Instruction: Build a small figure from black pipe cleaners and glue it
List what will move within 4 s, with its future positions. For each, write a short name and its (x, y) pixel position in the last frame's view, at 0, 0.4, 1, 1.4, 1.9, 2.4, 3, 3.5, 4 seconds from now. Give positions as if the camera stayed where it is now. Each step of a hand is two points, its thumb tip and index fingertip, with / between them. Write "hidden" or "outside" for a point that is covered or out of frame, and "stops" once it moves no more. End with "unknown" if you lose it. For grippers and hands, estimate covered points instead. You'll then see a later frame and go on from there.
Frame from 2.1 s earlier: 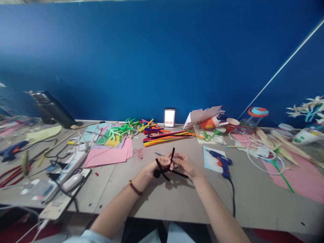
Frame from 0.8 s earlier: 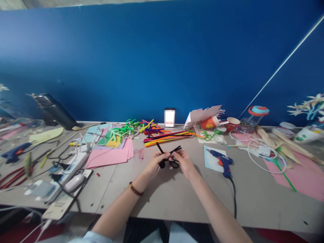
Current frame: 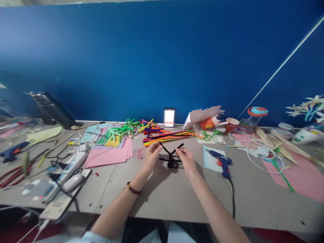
black pipe cleaner figure: (171, 157) (170, 157) (167, 161) (166, 165) (164, 162) (159, 161) (163, 161) stops
long black pipe cleaner: hidden hidden hidden hidden hidden hidden (177, 134) (183, 127) (169, 149)
left hand: (163, 147)/(162, 144) (171, 156)/(171, 154) (172, 155)/(172, 161) (170, 157)/(172, 165) (168, 152)/(171, 159) (163, 150)/(164, 158) (166, 151)/(168, 153) stops
right hand: (175, 149)/(177, 152) (174, 151)/(174, 154) (172, 152)/(173, 155) (172, 154)/(172, 157) (182, 146)/(180, 146) (189, 138)/(187, 135) (199, 137)/(197, 137) (188, 149)/(189, 151) (200, 159)/(200, 157)

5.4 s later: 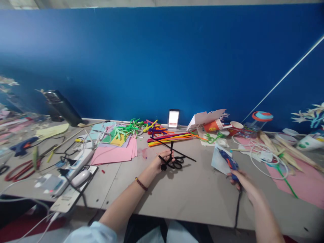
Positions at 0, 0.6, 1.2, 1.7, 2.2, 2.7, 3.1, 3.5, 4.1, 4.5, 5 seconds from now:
blue hot glue gun: hidden (231, 162) (223, 157) (196, 154) (191, 160) stops

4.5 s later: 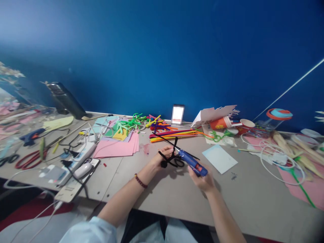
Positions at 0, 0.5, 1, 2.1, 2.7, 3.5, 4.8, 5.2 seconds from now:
blue hot glue gun: (193, 163) (193, 163) (194, 163) (193, 160) (198, 156) (195, 157) (195, 156) (203, 154)
right hand: (189, 167)/(188, 166) (190, 167)/(190, 170) (190, 167)/(190, 169) (189, 164)/(189, 163) (198, 159)/(190, 162) (192, 160)/(188, 163) (193, 158)/(187, 162) (203, 155)/(196, 157)

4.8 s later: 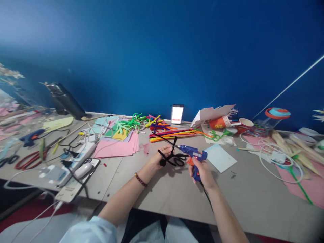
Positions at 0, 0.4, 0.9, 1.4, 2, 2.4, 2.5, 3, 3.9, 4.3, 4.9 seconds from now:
blue hot glue gun: (194, 155) (203, 153) (219, 168) (244, 167) (240, 164) (233, 162) stops
right hand: (193, 157)/(187, 161) (203, 154)/(195, 156) (212, 183)/(209, 168) (232, 178)/(230, 172) (239, 176)/(236, 173) (236, 173)/(233, 171) (235, 171)/(234, 171) (179, 149)/(177, 145) (185, 150)/(182, 142) (210, 137)/(207, 138) (178, 150)/(177, 151)

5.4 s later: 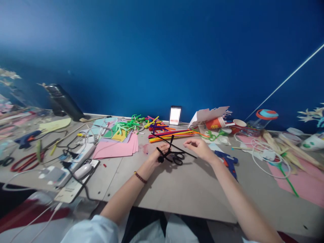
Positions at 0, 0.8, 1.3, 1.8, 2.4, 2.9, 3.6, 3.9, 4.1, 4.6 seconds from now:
black pipe cleaner figure: (167, 153) (167, 152) (164, 150) (161, 147) (162, 150) (163, 152) (165, 152) (165, 153) (166, 153) (169, 154)
long black pipe cleaner: (174, 146) (174, 146) (174, 146) (174, 146) (174, 146) (173, 146) (196, 157) (191, 154) (196, 151) (195, 153)
left hand: (170, 146)/(169, 146) (169, 146)/(168, 145) (166, 143)/(165, 143) (162, 141)/(161, 141) (163, 143)/(163, 143) (166, 145)/(164, 146) (168, 144)/(166, 145) (169, 145)/(167, 146) (169, 145)/(167, 146) (172, 148)/(171, 149)
right hand: (185, 144)/(184, 145) (179, 145)/(176, 137) (207, 131)/(207, 131) (252, 134)/(249, 134) (183, 146)/(183, 146) (170, 144)/(168, 145) (191, 140)/(186, 143) (185, 147)/(183, 147) (189, 147)/(185, 145) (185, 149)/(180, 146)

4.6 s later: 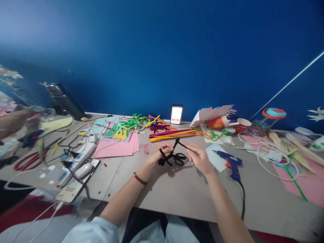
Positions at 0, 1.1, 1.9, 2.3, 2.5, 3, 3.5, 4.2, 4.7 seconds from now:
long black pipe cleaner: (197, 155) (195, 157) (199, 171) (201, 177) (201, 177) (201, 178) stops
right hand: (187, 149)/(182, 146) (182, 150)/(179, 149) (180, 150)/(178, 154) (179, 150)/(177, 151) (178, 151)/(177, 151) (178, 151)/(177, 152) (178, 152)/(179, 154) stops

